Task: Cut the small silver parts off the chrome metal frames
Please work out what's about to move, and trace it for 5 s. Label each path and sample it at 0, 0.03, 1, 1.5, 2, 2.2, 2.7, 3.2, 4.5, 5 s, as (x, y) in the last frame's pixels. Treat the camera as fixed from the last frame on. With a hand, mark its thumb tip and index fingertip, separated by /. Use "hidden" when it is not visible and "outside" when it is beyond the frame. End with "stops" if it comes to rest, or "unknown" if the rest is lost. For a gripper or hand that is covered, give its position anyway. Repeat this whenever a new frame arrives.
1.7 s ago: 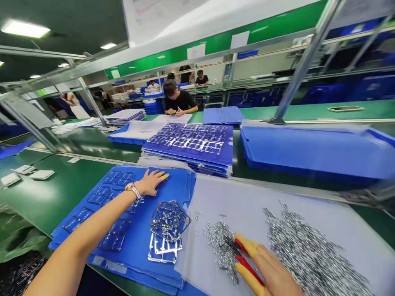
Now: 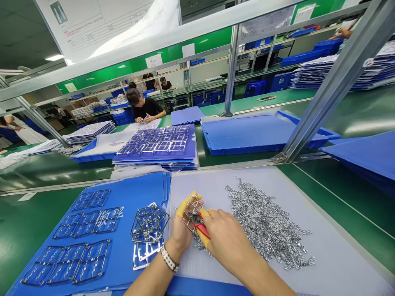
red-handled cutting pliers: (201, 226) (201, 226) (207, 218) (216, 226) (211, 224) (211, 231) (204, 233) (215, 210) (203, 223) (207, 222)
chrome metal frame: (192, 212) (192, 212) (196, 215) (196, 215) (195, 214) (193, 212) (193, 213) (205, 222) (193, 217) (194, 217)
left hand: (187, 201)/(196, 195) (188, 201)/(196, 195) (193, 205)/(198, 197) (186, 200)/(199, 197) (186, 200)/(198, 197) (184, 199)/(195, 196) (184, 199)/(195, 195) (210, 228)/(206, 203) (186, 199)/(196, 193) (186, 200)/(198, 195)
right hand: (206, 227)/(202, 219) (207, 227)/(203, 220) (212, 217)/(211, 212) (219, 225)/(218, 218) (219, 224)/(216, 219) (213, 230)/(212, 219) (215, 236)/(208, 226) (206, 206)/(207, 205) (203, 223)/(202, 216) (209, 222)/(207, 215)

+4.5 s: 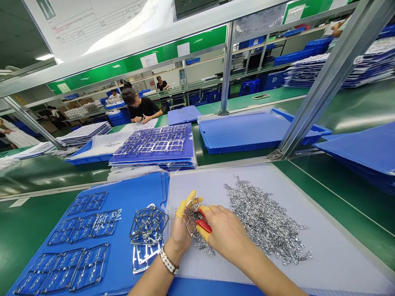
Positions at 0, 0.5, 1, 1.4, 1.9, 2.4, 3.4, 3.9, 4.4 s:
red-handled cutting pliers: (202, 222) (206, 222) (208, 215) (209, 216) (213, 217) (216, 228) (210, 223) (203, 232) (203, 231)
left hand: (184, 199)/(194, 192) (185, 199)/(196, 195) (187, 200)/(198, 197) (188, 200)/(201, 199) (185, 198)/(199, 198) (182, 197)/(197, 197) (183, 200)/(196, 197) (178, 197)/(192, 194) (179, 197)/(192, 195)
right hand: (203, 222)/(202, 215) (208, 221)/(206, 214) (210, 215)/(211, 211) (213, 216)/(212, 211) (217, 217)/(217, 212) (218, 227)/(217, 220) (216, 225)/(214, 221) (207, 231)/(206, 226) (210, 232)/(204, 223)

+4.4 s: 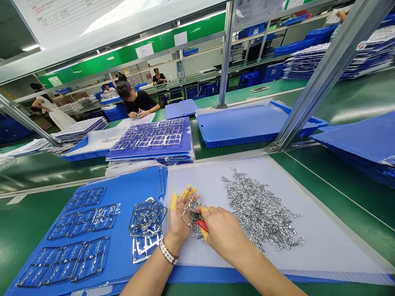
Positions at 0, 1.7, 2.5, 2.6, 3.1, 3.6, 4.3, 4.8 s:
red-handled cutting pliers: (201, 222) (228, 214) (228, 222) (223, 220) (197, 220) (198, 221) (202, 218) (201, 210)
chrome metal frame: (191, 207) (146, 218) stops
chrome metal frame: (105, 217) (108, 216) (162, 196) (175, 198) (184, 206) (187, 209) (187, 210) (189, 212)
left hand: (177, 190)/(191, 188) (113, 211)/(116, 197) (155, 180)/(168, 171) (168, 181)/(180, 174) (179, 185)/(194, 183) (183, 187)/(197, 186) (184, 187)/(199, 186) (186, 189)/(199, 187)
right hand: (208, 222)/(202, 215) (222, 218)/(222, 205) (223, 222)/(220, 209) (220, 220)/(217, 207) (198, 218)/(193, 206) (198, 219)/(195, 211) (201, 215)/(200, 208) (201, 208)/(199, 200)

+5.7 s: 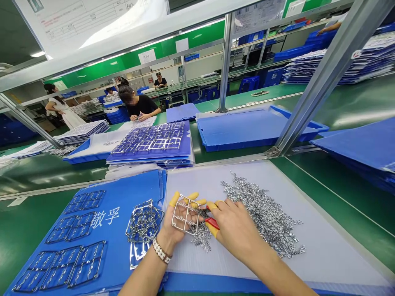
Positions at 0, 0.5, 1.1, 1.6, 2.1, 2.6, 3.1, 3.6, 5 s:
red-handled cutting pliers: (210, 220) (205, 219) (203, 231) (202, 232) (205, 206) (187, 226) (201, 217) (198, 218) (206, 211)
chrome metal frame: (186, 214) (187, 217) (185, 214) (186, 214) (200, 217) (196, 207) (190, 212) stops
left hand: (180, 192)/(199, 196) (184, 193)/(200, 199) (180, 192)/(197, 195) (180, 192)/(196, 196) (210, 230)/(198, 193) (176, 195)/(189, 187) (175, 193)/(191, 188) (179, 195)/(191, 189) (181, 196)/(195, 194)
right hand: (211, 218)/(209, 209) (210, 215)/(208, 214) (204, 227)/(200, 209) (210, 225)/(199, 212) (197, 206)/(196, 204) (188, 224)/(181, 213) (199, 219)/(196, 208) (198, 218)/(196, 204) (204, 210)/(206, 203)

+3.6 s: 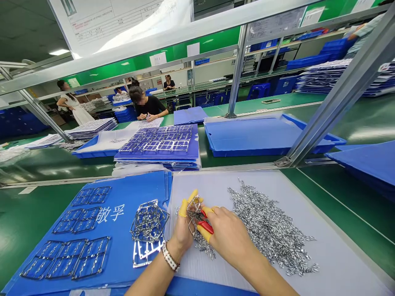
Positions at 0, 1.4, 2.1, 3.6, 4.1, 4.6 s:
red-handled cutting pliers: (204, 223) (212, 216) (214, 223) (216, 230) (214, 232) (212, 235)
chrome metal frame: (196, 215) (197, 216) (194, 215) (196, 214) (159, 221) (149, 221)
left hand: (186, 197)/(198, 192) (188, 198)/(201, 198) (180, 194)/(199, 194) (183, 196)/(199, 195) (162, 218)/(157, 197) (104, 270)/(108, 236)
right hand: (204, 223)/(202, 209) (210, 215)/(213, 209) (215, 223)/(217, 218) (216, 228)/(215, 220) unknown

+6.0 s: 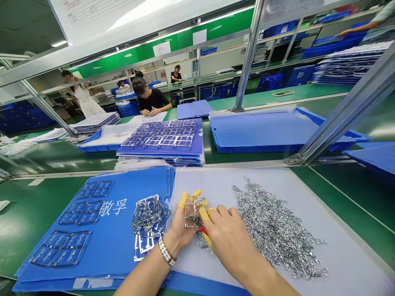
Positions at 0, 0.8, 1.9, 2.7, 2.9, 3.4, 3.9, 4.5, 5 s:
red-handled cutting pliers: (202, 228) (206, 217) (207, 217) (215, 217) (215, 217) (214, 218) (224, 226) (220, 223) (219, 224)
chrome metal frame: (194, 211) (198, 217) (199, 220) (201, 227) (201, 227) (202, 225) (204, 220) stops
left hand: (187, 191)/(202, 191) (190, 194)/(207, 202) (192, 196)/(209, 205) (196, 199)/(215, 208) (196, 200)/(215, 209) (198, 200)/(213, 209) (197, 198)/(215, 202) stops
right hand: (210, 224)/(202, 214) (211, 213)/(206, 205) (214, 216)/(209, 208) (221, 216)/(215, 208) (220, 215)/(215, 210) (221, 213)/(216, 209) (224, 225)/(224, 216) (225, 220)/(223, 216) (231, 222)/(223, 217)

